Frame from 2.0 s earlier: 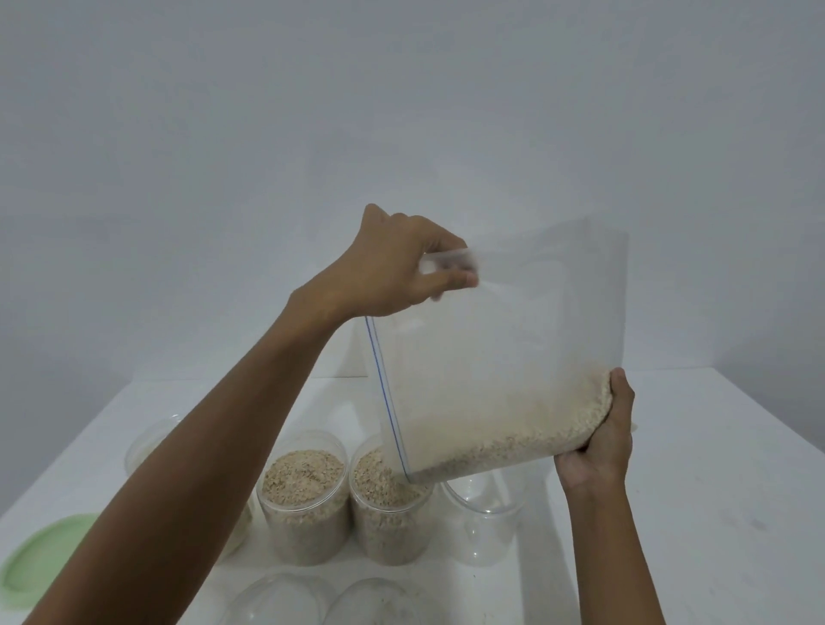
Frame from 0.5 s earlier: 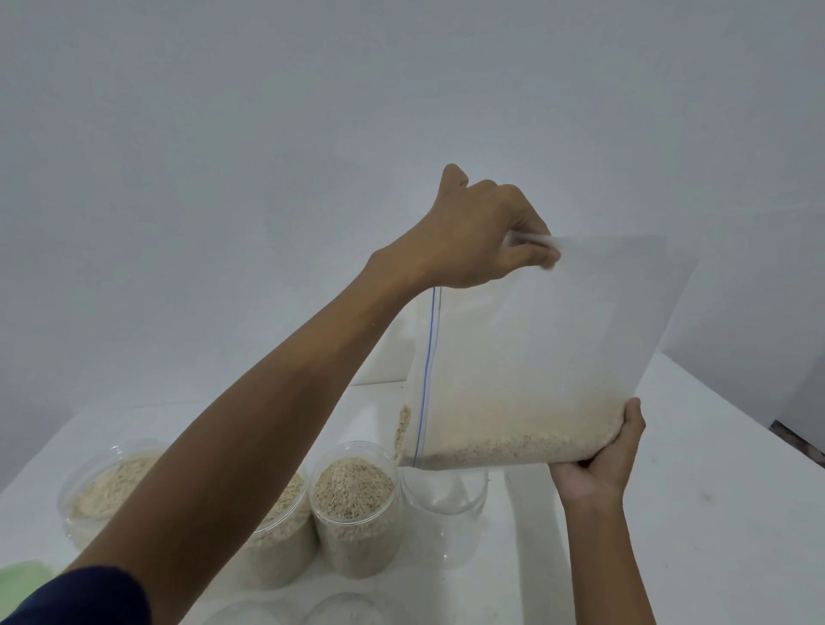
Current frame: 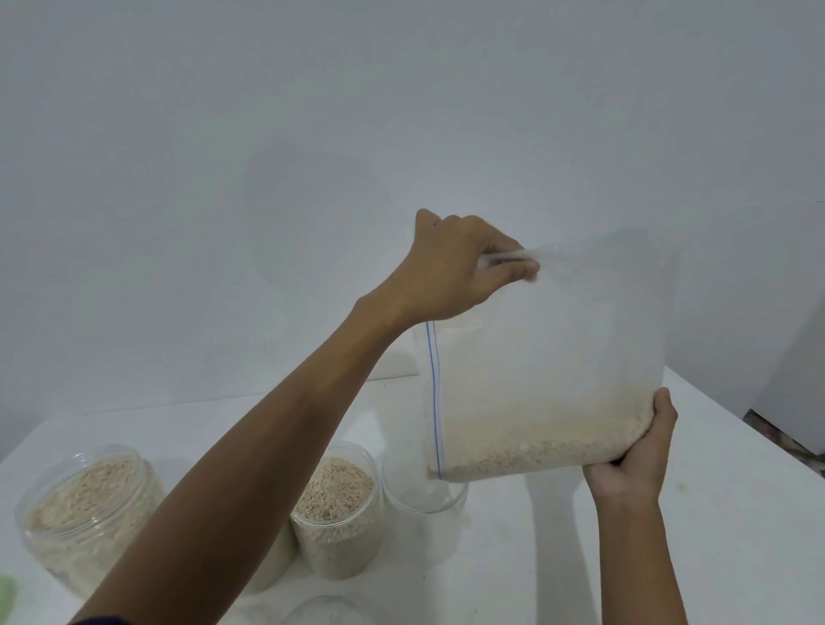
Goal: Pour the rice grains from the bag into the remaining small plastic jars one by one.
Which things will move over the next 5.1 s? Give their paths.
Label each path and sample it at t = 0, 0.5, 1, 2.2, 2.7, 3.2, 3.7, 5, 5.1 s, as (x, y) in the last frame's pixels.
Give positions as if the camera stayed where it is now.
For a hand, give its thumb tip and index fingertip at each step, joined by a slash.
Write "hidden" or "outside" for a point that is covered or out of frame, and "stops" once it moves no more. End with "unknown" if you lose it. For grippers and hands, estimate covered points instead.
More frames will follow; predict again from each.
clear zip bag: (544, 361) (488, 360) (465, 355) (420, 353) (416, 352) (405, 354) (384, 363) (369, 337) (369, 339)
left hand: (534, 252)/(529, 275) (418, 276)/(425, 297) (396, 292)/(355, 323) (396, 262)/(387, 266) (381, 257)/(379, 268) (350, 265)/(359, 267) (330, 317)/(322, 294) (286, 285)/(269, 292) (284, 285)/(267, 290)
right hand: (657, 387)/(630, 367) (610, 332)/(604, 339) (590, 308)/(598, 319) (542, 269)/(556, 276) (549, 278)/(559, 286) (515, 366)/(502, 361) (498, 346)/(487, 342) (446, 423)/(446, 421) (437, 425)/(461, 426)

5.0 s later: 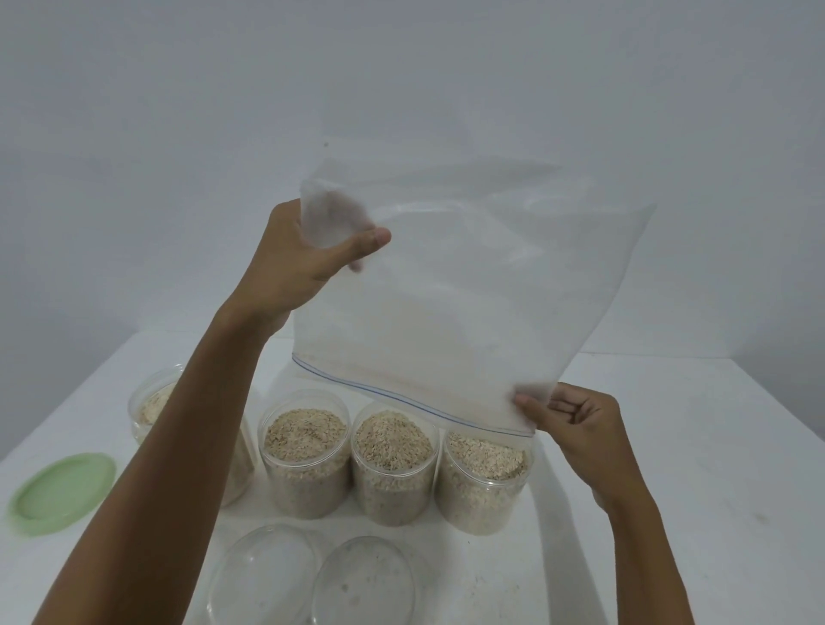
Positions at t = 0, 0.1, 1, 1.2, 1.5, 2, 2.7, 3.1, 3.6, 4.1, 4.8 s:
clear zip bag: (458, 299) (458, 302) (465, 283) (464, 277) (467, 264) (459, 270) (452, 279) (431, 319) (433, 333) (443, 317) (432, 342)
left hand: (388, 233)/(371, 237) (386, 232)/(369, 234) (359, 317)/(367, 284) (363, 290)/(363, 287) (365, 279)/(360, 280) (362, 276)/(360, 278) (370, 270)/(366, 271) (370, 276)/(378, 237) (390, 283)/(400, 265) (386, 292)/(389, 262) (359, 320)/(327, 296)
right hand: (520, 401)/(517, 399) (513, 401)/(530, 407) (522, 378)/(513, 367) (518, 376)/(513, 365) (496, 381)/(506, 365) (502, 400)/(500, 370) (515, 367)/(500, 361) (509, 368)/(490, 365) (480, 389)/(491, 386) (508, 383)/(504, 364) (504, 397)/(496, 360)

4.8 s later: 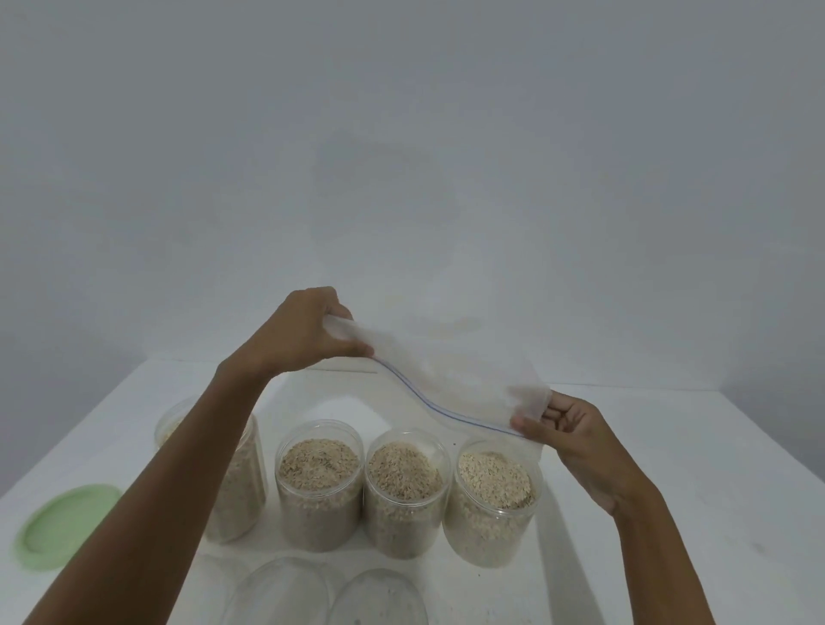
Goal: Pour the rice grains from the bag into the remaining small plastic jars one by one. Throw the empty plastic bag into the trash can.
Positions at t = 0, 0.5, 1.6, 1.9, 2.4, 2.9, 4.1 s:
clear zip bag: (445, 374) (452, 349) (424, 278) (333, 267) outside outside outside
left hand: (376, 352)/(347, 329) (388, 318)/(357, 337) (429, 301)/(440, 280) (280, 269)/(353, 271) outside outside outside
right hand: (513, 428)/(504, 391) (519, 374)/(526, 369) (453, 294)/(426, 283) (344, 284)/(331, 286) outside outside outside

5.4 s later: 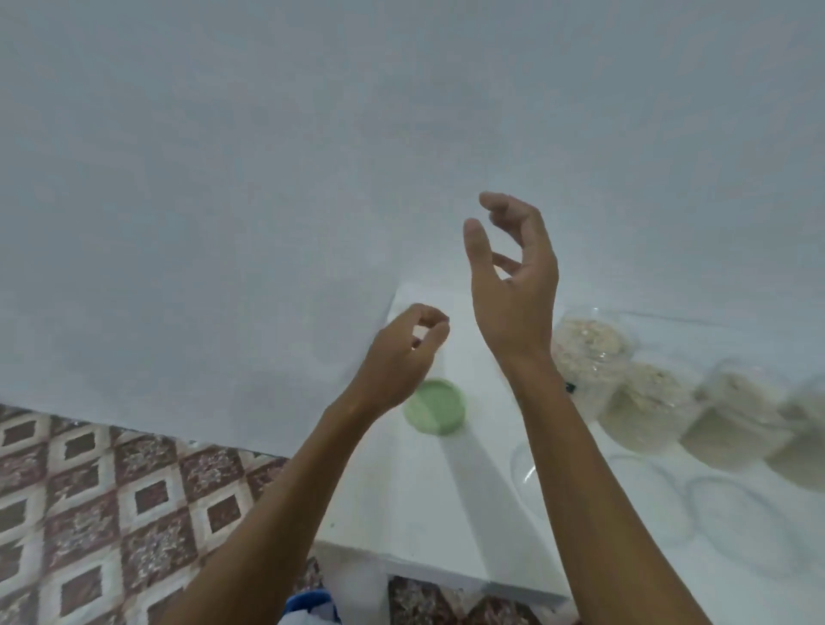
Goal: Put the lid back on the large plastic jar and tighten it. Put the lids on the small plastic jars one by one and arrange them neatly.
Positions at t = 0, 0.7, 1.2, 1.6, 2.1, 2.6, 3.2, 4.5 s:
green jar lid: (434, 406) (490, 331) (567, 308) (558, 304) (559, 304) (571, 304) (558, 303) (545, 304)
large ribbed plastic jar: (586, 361) (586, 361) (547, 368) (540, 360) (537, 355) (542, 355) (548, 354) (542, 346)
small clear plastic jar: (648, 405) (648, 405) (648, 405) (648, 405) (648, 405) (648, 405) (648, 405) (629, 405)
clear round lid: (532, 478) (532, 478) (532, 478) (532, 478) (532, 478) (532, 478) (532, 478) (643, 370)
left hand: (442, 323)/(447, 320) (523, 310)/(489, 303) (602, 329)/(574, 286) (595, 323)/(544, 274) (596, 322)/(559, 289) (626, 313)/(572, 304) (588, 311)/(574, 296) (709, 394)/(649, 344)
right hand: (476, 222)/(485, 202) (536, 348)/(663, 291) (512, 358)/(559, 329) (505, 358)/(551, 328) (504, 357)/(547, 325) (509, 354)/(551, 316) (528, 371)/(539, 349) (599, 404)/(670, 343)

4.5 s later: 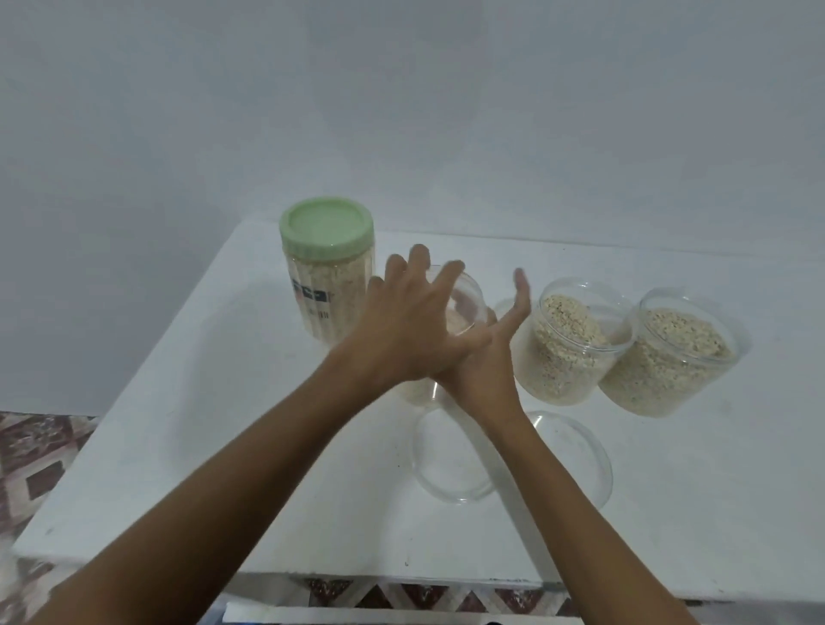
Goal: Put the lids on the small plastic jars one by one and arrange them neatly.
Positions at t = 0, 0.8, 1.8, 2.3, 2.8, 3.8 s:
small clear plastic jar: (441, 341) (432, 355) (414, 331) stops
small clear plastic jar: (572, 343) (572, 343) (572, 343) (531, 345) (527, 354) (516, 336)
clear round lid: (441, 299) (434, 318) (409, 303) stops
clear round lid: (456, 452) (456, 452) (456, 452) (513, 357) (530, 313) (510, 308)
left hand: (495, 322)/(460, 267) (470, 326)/(473, 338) (510, 494)/(495, 396) (564, 392)/(540, 313) (586, 337)/(562, 283) (625, 526)/(626, 432)
right hand: (405, 344)/(487, 264) (391, 380)/(429, 302) (530, 315)/(586, 254) (484, 361)/(590, 252) (494, 365)/(520, 324) (680, 330)/(772, 279)

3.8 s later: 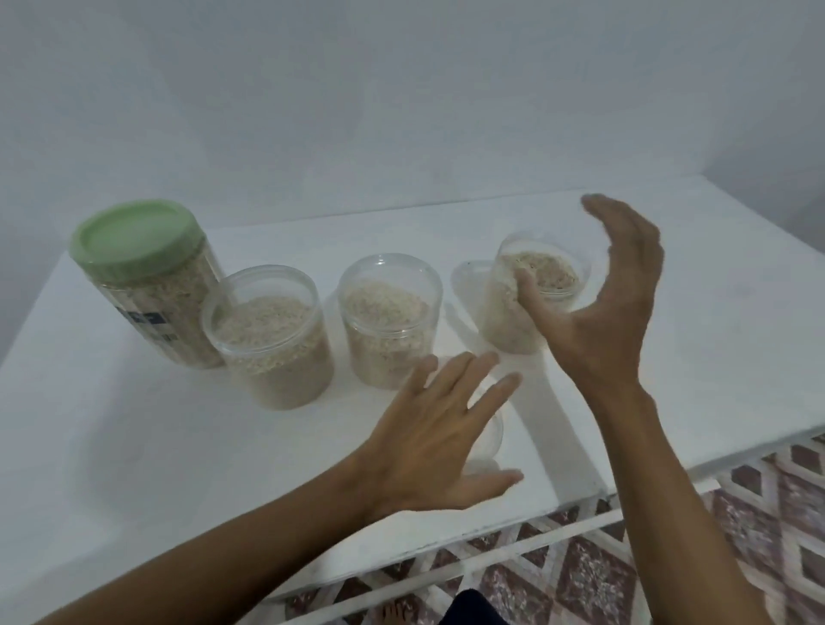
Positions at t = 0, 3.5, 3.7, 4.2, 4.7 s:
green jar lid: (137, 238) (137, 238) (137, 238) (105, 219) (119, 172)
large ribbed plastic jar: (165, 299) (165, 299) (165, 299) (143, 286) (149, 232)
small clear plastic jar: (273, 344) (273, 344) (273, 344) (247, 307) (243, 241)
small clear plastic jar: (389, 325) (389, 325) (389, 325) (345, 292) (327, 229)
small clear plastic jar: (531, 294) (486, 293) (454, 294) (413, 263) (356, 183)
clear round lid: (262, 308) (262, 308) (262, 308) (245, 270) (239, 208)
clear round lid: (389, 290) (389, 290) (389, 290) (350, 260) (330, 200)
clear round lid: (467, 432) (490, 265) (462, 260) (420, 231) (354, 155)
left hand: (512, 464)/(503, 377) (434, 380)/(454, 364) (342, 380)/(372, 339) (277, 340)/(111, 286) (272, 265)/(117, 243)
right hand: (524, 272)/(585, 209) (448, 320)/(530, 249) (407, 343)/(524, 257) (338, 333)/(465, 252) (313, 263)/(386, 210)

